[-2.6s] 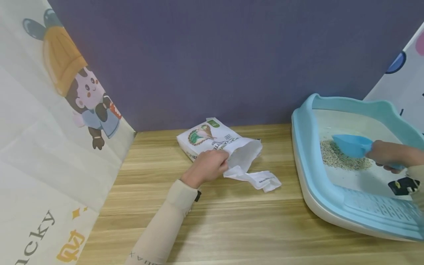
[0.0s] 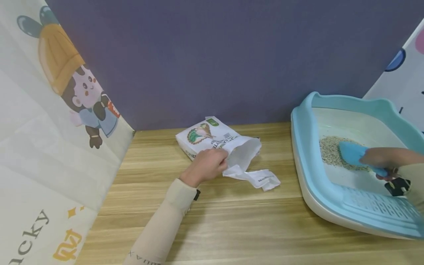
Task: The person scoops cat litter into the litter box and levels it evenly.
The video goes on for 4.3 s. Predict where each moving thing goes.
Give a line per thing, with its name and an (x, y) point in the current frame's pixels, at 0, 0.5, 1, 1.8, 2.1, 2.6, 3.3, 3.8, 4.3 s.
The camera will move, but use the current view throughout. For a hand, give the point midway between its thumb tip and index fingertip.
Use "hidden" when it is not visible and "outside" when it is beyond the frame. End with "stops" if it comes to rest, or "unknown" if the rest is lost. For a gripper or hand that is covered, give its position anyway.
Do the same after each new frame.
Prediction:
blue plastic scoop: hidden hidden (359, 114) (280, 134) (268, 128) (272, 129) (277, 138) (281, 138) (281, 141)
left hand: (223, 164) (223, 165) (223, 165) (224, 165) (224, 165) (222, 165) (222, 165) (223, 165) (237, 162)

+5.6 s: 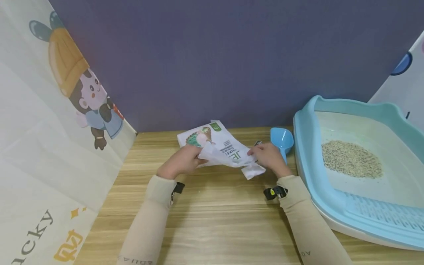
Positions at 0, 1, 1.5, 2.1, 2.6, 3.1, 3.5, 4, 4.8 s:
long sealing clip: hidden hidden hidden (250, 153) (249, 155) (251, 153) (252, 153) (248, 166) (249, 171)
left hand: (210, 161) (199, 151) (192, 151) (206, 167) (203, 165) (209, 161) (210, 156) (214, 161) (214, 157)
right hand: (254, 151) (246, 151) (249, 148) (248, 152) (256, 146) (259, 152) (258, 155) (257, 163) (254, 164)

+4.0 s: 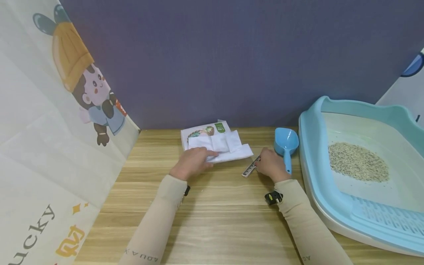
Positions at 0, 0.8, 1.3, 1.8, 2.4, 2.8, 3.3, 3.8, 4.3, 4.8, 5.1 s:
long sealing clip: (252, 166) (252, 171) (251, 172) (237, 170) (228, 174) (231, 169) (230, 163) (230, 162) (232, 160) stops
left hand: (218, 160) (218, 156) (221, 153) (222, 153) (223, 161) (223, 161) (222, 164) (220, 166) (221, 163) (224, 163) (228, 163)
right hand: (261, 163) (258, 165) (256, 172) (242, 167) (236, 173) (240, 168) (237, 164) (237, 163) (238, 162) stops

